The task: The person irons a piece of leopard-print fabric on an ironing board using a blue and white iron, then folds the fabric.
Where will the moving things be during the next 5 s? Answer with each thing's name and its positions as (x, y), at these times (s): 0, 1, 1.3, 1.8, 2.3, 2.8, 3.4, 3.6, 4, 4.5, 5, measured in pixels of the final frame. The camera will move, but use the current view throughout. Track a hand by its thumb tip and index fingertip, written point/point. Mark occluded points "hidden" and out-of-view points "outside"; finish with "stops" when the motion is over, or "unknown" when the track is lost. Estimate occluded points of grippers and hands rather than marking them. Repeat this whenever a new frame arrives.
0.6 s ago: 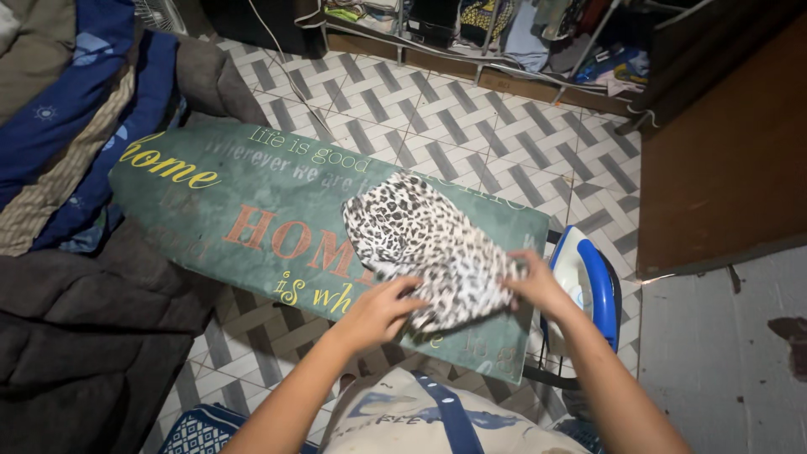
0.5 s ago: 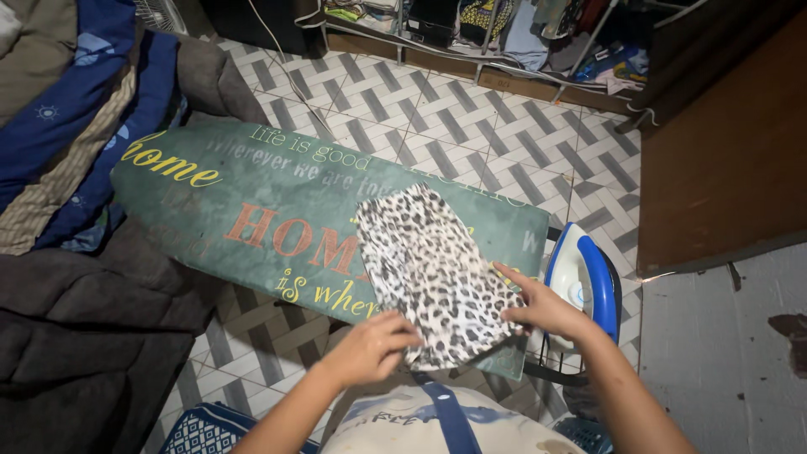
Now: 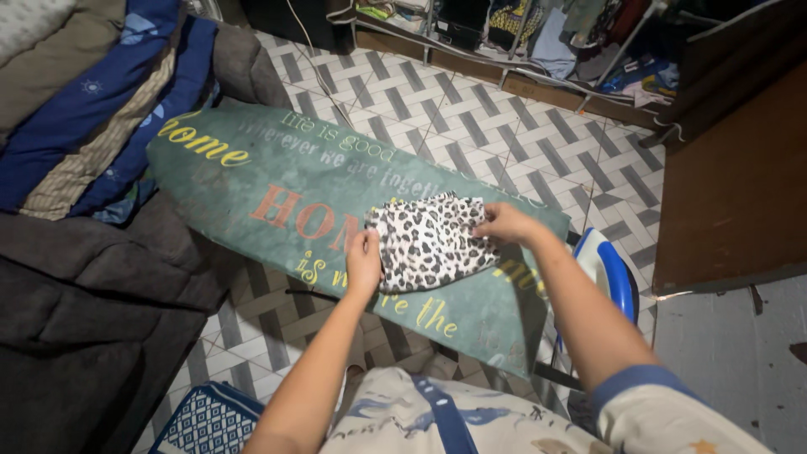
leopard-print fabric: (431, 242) (449, 272) (444, 271) (434, 229) (427, 222) (431, 232) (430, 226) (433, 222) (435, 226) stops
left hand: (376, 237)/(376, 241) (408, 336)/(434, 325) (382, 223)/(356, 207) (370, 164)/(355, 143) (379, 267)/(397, 256) (367, 286)/(356, 267) (414, 301)/(421, 289) (409, 309)/(419, 295) (410, 316)/(412, 303) (401, 289)/(397, 247) (381, 285)/(402, 258)
right hand: (471, 233)/(471, 228) (540, 294)/(523, 289) (476, 226)/(482, 218) (458, 171)/(465, 158) (442, 281)/(444, 266) (388, 261)/(385, 232) (424, 236)/(421, 232) (382, 222)/(386, 207) (377, 185)/(379, 175) (411, 253)/(406, 221) (495, 289)/(481, 272)

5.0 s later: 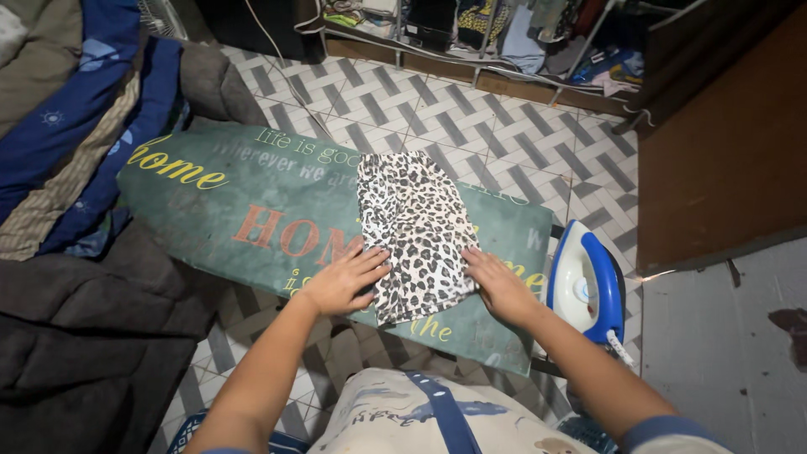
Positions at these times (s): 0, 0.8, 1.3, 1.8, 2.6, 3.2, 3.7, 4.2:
leopard-print fabric: (416, 235) (417, 222) (420, 219) (421, 224) (413, 239) (411, 215) (417, 224) (418, 215)
left hand: (368, 294)/(387, 266) (374, 225)/(369, 222) (371, 207)/(367, 214) (379, 232)/(366, 232) (374, 209)/(369, 199) (388, 194)/(385, 160) (389, 282)/(391, 257) (397, 263)/(399, 247)
right hand: (483, 288)/(467, 272) (455, 213)/(453, 206) (456, 199)/(455, 196) (466, 222)/(467, 212) (446, 221)/(453, 201) (436, 197)/(434, 177) (442, 274)/(442, 246) (450, 255)/(443, 240)

